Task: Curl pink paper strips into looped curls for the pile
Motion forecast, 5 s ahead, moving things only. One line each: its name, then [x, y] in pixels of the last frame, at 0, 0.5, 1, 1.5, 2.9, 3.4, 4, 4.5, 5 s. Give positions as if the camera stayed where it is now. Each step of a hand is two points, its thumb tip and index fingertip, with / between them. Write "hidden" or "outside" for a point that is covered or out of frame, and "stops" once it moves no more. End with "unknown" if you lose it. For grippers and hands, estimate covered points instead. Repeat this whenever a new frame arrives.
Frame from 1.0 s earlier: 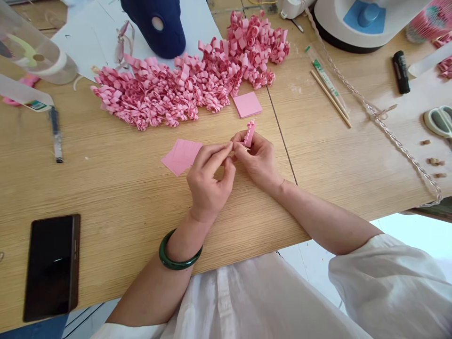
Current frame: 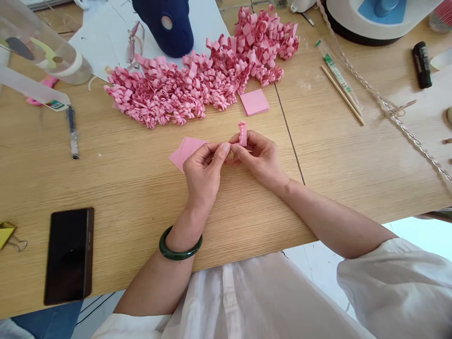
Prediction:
thin wooden toothpick: [239, 149] [240, 149] [240, 150] hidden [240, 150] [238, 150] [238, 150] [226, 153] [222, 155]

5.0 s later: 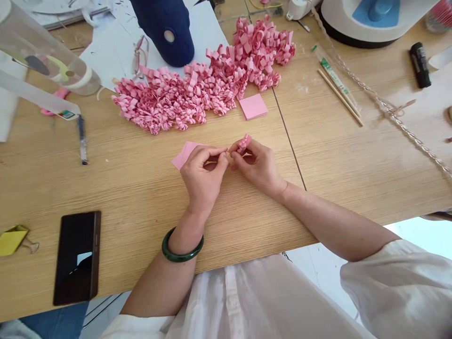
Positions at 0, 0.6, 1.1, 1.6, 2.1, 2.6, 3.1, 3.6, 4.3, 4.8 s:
pink fringed paper strip with curls: [243, 145] [243, 151] [248, 146] [253, 145] [248, 146] [247, 149] [242, 142] [243, 141] [233, 144] [235, 137]

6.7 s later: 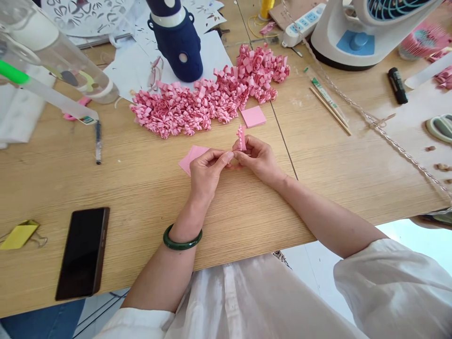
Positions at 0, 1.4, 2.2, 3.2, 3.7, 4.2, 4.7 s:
pink fringed paper strip with curls: [242, 141] [241, 143] [238, 145] [236, 144] [238, 145] [238, 144] [233, 145]

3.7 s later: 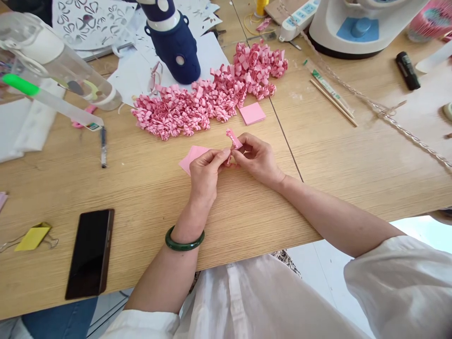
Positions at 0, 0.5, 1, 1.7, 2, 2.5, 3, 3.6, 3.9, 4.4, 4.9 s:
pink fringed paper strip with curls: [235, 141] [236, 141] [231, 142] [233, 146] [236, 146] [234, 144] [225, 149] [239, 142] [235, 143] [234, 144] [229, 143]

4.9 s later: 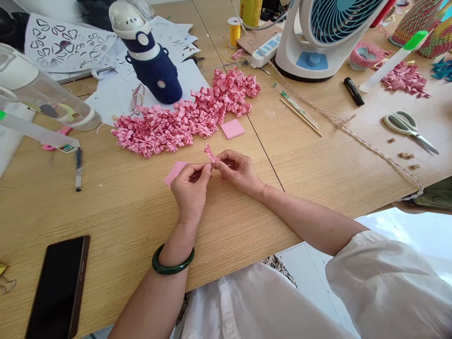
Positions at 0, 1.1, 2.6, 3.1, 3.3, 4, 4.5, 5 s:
left hand: [211, 164]/[211, 166] [219, 170]/[222, 161] [207, 166]/[209, 172] [209, 166]/[210, 170] [209, 166]/[210, 170] [209, 166]/[211, 169] [209, 169]/[216, 166] [210, 165]/[213, 162]

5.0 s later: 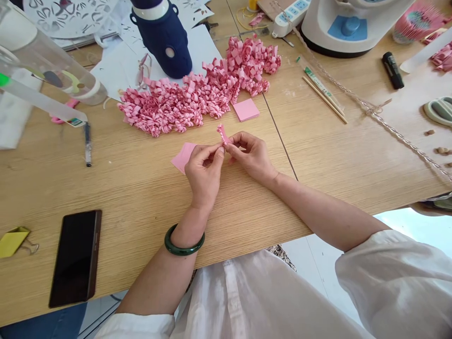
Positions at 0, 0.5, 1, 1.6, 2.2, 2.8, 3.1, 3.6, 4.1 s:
left hand: [221, 148]/[225, 145] [221, 147]/[222, 152] [218, 149]/[219, 154] [222, 149]/[225, 151] [222, 147]/[223, 147] [219, 146]/[219, 149] [218, 149]/[222, 156] [224, 144]/[227, 146] [221, 145]/[223, 144]
right hand: [219, 142]/[226, 146] [219, 143]/[228, 147] [223, 148]/[225, 154] [222, 146]/[227, 148] [220, 144]/[227, 149] [221, 147]/[226, 150] [225, 150]/[223, 155] [225, 143]/[229, 147] [219, 142]/[225, 148]

